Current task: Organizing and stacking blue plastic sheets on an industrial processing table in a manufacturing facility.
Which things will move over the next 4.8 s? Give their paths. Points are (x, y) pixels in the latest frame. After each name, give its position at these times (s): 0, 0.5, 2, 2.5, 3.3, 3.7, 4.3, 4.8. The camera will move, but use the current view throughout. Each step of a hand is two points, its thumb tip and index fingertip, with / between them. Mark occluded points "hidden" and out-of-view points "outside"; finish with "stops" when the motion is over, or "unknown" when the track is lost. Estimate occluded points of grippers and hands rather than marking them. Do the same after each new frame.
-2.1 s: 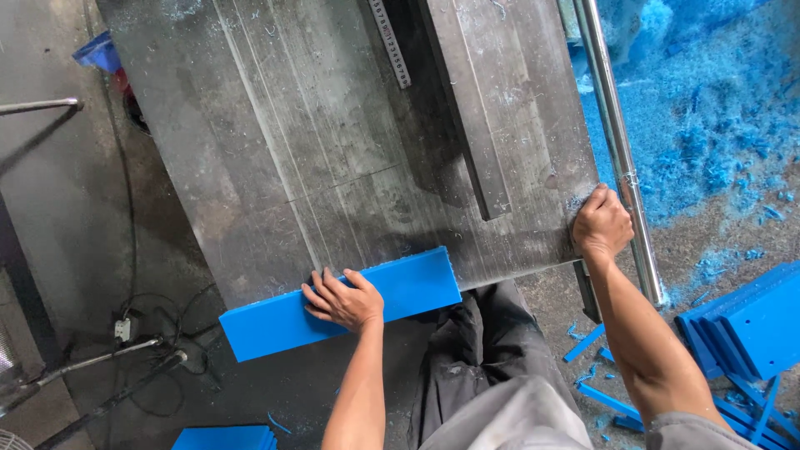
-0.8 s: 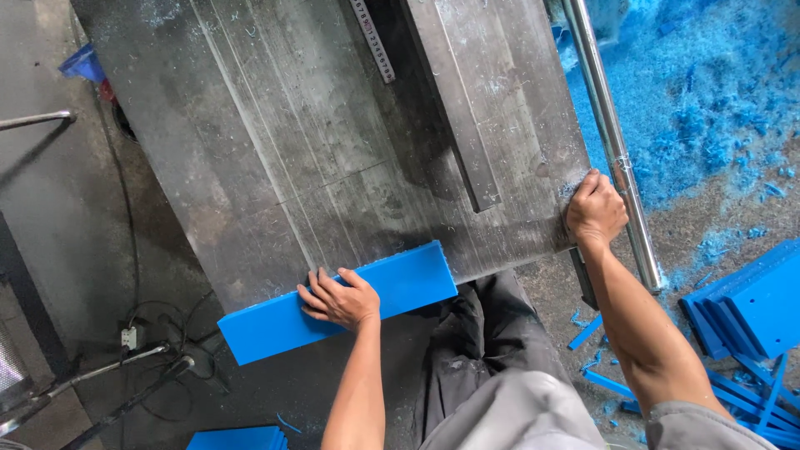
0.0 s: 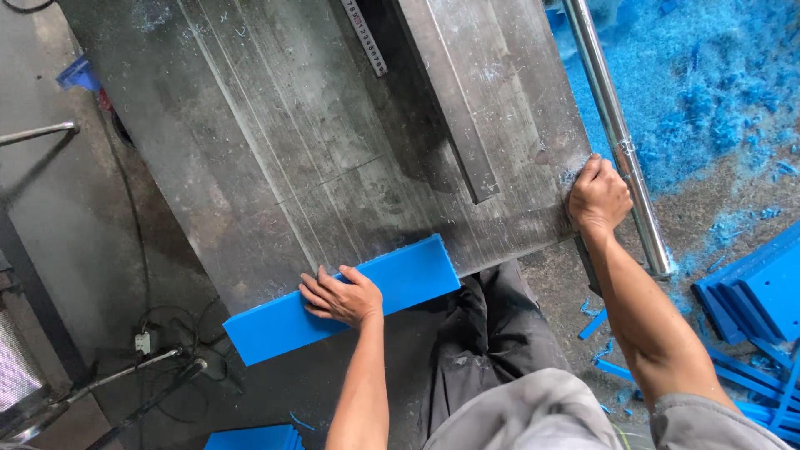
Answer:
blue plastic strip: hidden hidden outside outside (465, 10) (470, 17) (506, 127) (538, 197)
right hand: (596, 156)/(595, 172) (596, 157)/(593, 172) (608, 169)/(607, 156) (583, 144)/(586, 127) (473, 66)/(463, 40) (478, 92)/(469, 65) (510, 229)/(524, 193) (525, 286)/(572, 234)

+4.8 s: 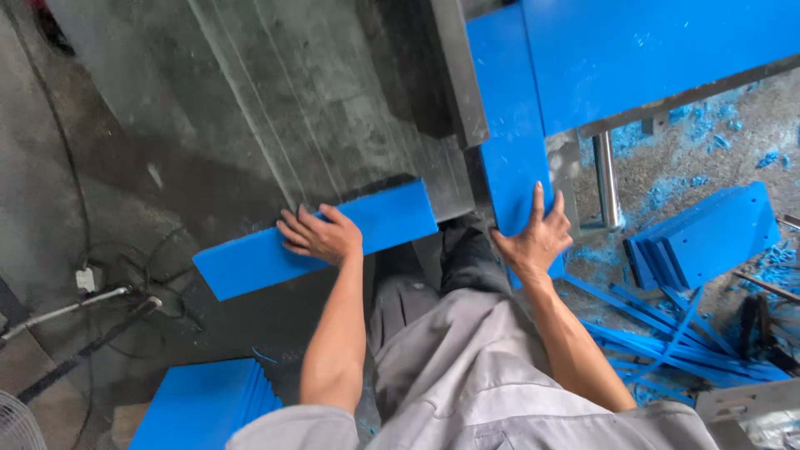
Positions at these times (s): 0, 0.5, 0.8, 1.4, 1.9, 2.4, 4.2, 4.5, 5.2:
blue plastic strip: (316, 240) (316, 240) (316, 240) (313, 237) (329, 237) (333, 226) (318, 238) stops
blue plastic strip: (515, 148) (534, 336) (365, 213) (290, 162) (307, 187) (313, 181) (296, 190) stops
left hand: (323, 204)/(302, 205) (310, 231)/(277, 225) (307, 250)/(268, 242) (297, 235)/(256, 221) (307, 233)/(266, 217) (204, 232)/(195, 235) unknown
right hand: (493, 232)/(542, 185) (543, 427)/(585, 364) (451, 305)/(438, 245) (312, 155)/(290, 122) (299, 178)/(276, 166) (428, 184)/(448, 170) (532, 141)/(570, 139) (535, 148)/(570, 141) (534, 148)/(570, 139)

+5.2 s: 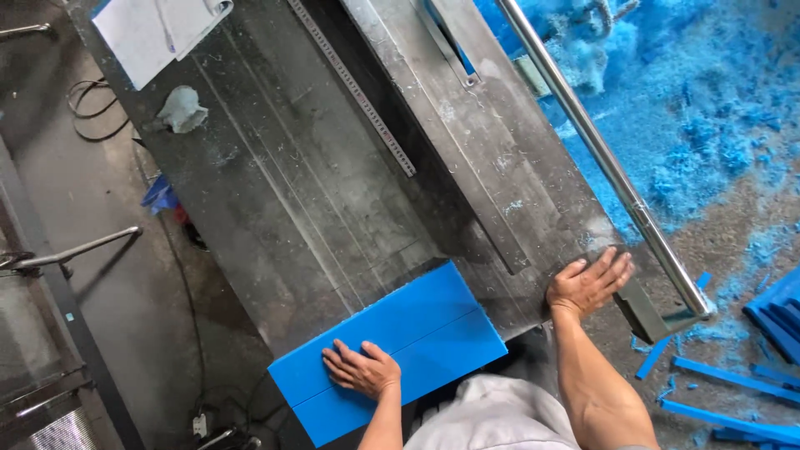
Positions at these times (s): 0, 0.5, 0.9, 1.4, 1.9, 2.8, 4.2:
left hand: (363, 340)/(333, 340) (362, 340)/(333, 339) (362, 340)/(332, 339) (363, 342)/(332, 340) (361, 343)/(334, 342) (370, 346)/(378, 362) (375, 346)/(345, 341)

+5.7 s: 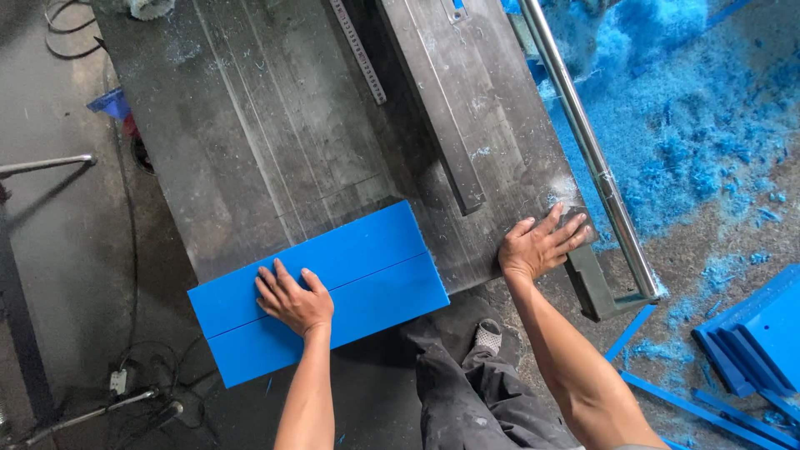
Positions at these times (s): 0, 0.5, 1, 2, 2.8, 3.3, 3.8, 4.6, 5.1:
blue plastic strip: hidden hidden hidden hidden (442, 28) (442, 28) (442, 28) (440, 36) (462, 82)
right hand: (530, 221)/(561, 204) (529, 221)/(560, 204) (529, 220)/(560, 203) (530, 220)/(560, 204) (528, 220)/(557, 203) (531, 217)/(561, 199) (494, 115)/(486, 96) (461, 102)/(454, 78) (485, 161)/(477, 138)

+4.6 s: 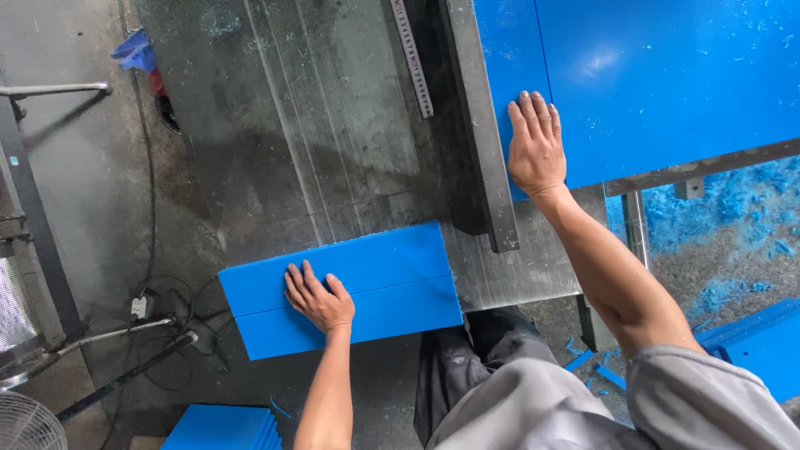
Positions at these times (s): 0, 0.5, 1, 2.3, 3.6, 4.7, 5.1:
blue plastic strip: (515, 72) (527, 125) (542, 229) (332, 174) (316, 228) (313, 215) (313, 215)
left hand: (329, 275)/(304, 261) (328, 274)/(305, 260) (325, 273)/(302, 261) (324, 285)/(307, 278) (318, 283)/(295, 277) (322, 274)/(299, 266) (319, 274)/(298, 267)
right hand: (517, 131)/(515, 103) (530, 196)/(527, 171) (507, 293)/(535, 262) (332, 200)/(290, 167) (312, 246)/(293, 215) (611, 228)/(609, 235) (607, 229)/(603, 238)

